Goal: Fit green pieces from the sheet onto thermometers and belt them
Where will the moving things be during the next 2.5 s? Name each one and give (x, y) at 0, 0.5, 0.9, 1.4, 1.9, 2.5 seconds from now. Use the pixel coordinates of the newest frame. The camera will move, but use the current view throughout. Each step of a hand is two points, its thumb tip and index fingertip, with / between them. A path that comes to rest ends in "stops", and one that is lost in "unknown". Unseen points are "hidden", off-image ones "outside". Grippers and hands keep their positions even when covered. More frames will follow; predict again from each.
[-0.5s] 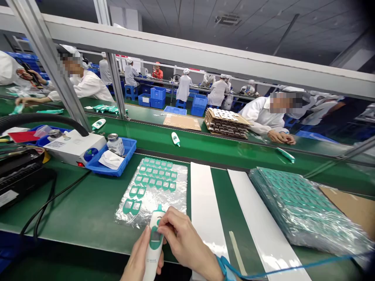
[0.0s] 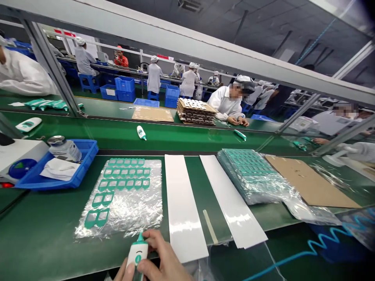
white and green thermometer: (146, 247) (168, 241) (170, 232) (170, 234) (170, 232) (166, 233)
green display faceplate: (137, 275) (167, 239) (170, 229) (171, 229) (171, 228) (166, 223)
right hand: (140, 273)/(142, 238) (192, 195)/(187, 191) (186, 191)/(182, 191) (185, 189)/(184, 192) (183, 190)/(181, 193) (169, 216)/(171, 220)

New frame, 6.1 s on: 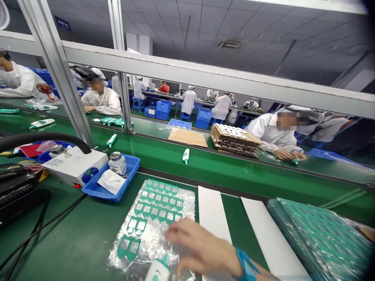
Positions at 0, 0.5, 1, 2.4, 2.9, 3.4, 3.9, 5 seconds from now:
green display faceplate: (180, 205) (180, 203) (169, 229) outside outside outside outside (207, 280)
right hand: (176, 261)/(164, 240) (181, 199)/(184, 204) (171, 221)/(176, 226) outside/(199, 264) (235, 243)/(229, 236) (233, 238)/(229, 236) (233, 234)/(231, 238) (223, 254)/(225, 259)

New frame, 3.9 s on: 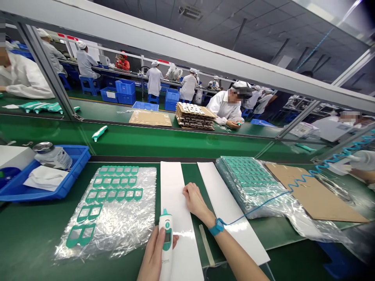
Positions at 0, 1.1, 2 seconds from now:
white and green thermometer: (166, 245) (157, 244) (141, 252)
green display faceplate: (167, 239) (158, 232) (139, 239)
left hand: (166, 237)/(163, 231) (151, 222)/(167, 229) (138, 229)/(148, 241)
right hand: (187, 192)/(185, 196) (170, 207)/(174, 211) (141, 230)/(148, 234)

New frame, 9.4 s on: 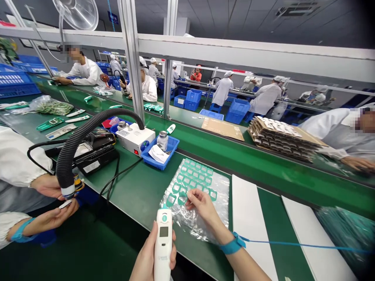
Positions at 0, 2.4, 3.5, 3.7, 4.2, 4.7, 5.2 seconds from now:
white and green thermometer: (163, 244) (258, 251) (255, 252) (257, 252) (257, 251) (266, 252) (267, 252)
green display faceplate: (183, 199) (242, 250) (244, 251) (247, 251) (248, 250) (251, 241) (254, 241)
left hand: (160, 220)/(173, 223) outside/(231, 239) (244, 253)/(232, 241) (241, 240)/(236, 240) (240, 236)/(235, 239) (238, 231)/(250, 254) (241, 231)/(245, 246)
right hand: (187, 192)/(188, 198) (260, 217)/(257, 219) (261, 218)/(256, 220) (260, 220)/(255, 221) (257, 217)/(255, 221) (249, 234)/(251, 243) (244, 236)/(245, 244)

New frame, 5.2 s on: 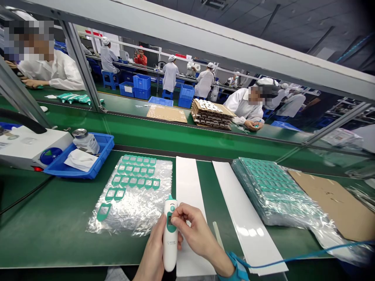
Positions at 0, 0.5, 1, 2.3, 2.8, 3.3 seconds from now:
white and green thermometer: (171, 234) (170, 237) (169, 238) (166, 214) (176, 135) (178, 130)
green display faceplate: (171, 222) (171, 225) (169, 227) (164, 215) (177, 135) (178, 130)
left hand: (169, 214)/(176, 224) (169, 218)/(174, 218) (174, 221)/(173, 216) unknown
right hand: (172, 217)/(174, 223) (172, 218)/(174, 225) (177, 215)/(179, 214) (172, 221)/(164, 213) (179, 145)/(182, 142) (170, 174)/(152, 173)

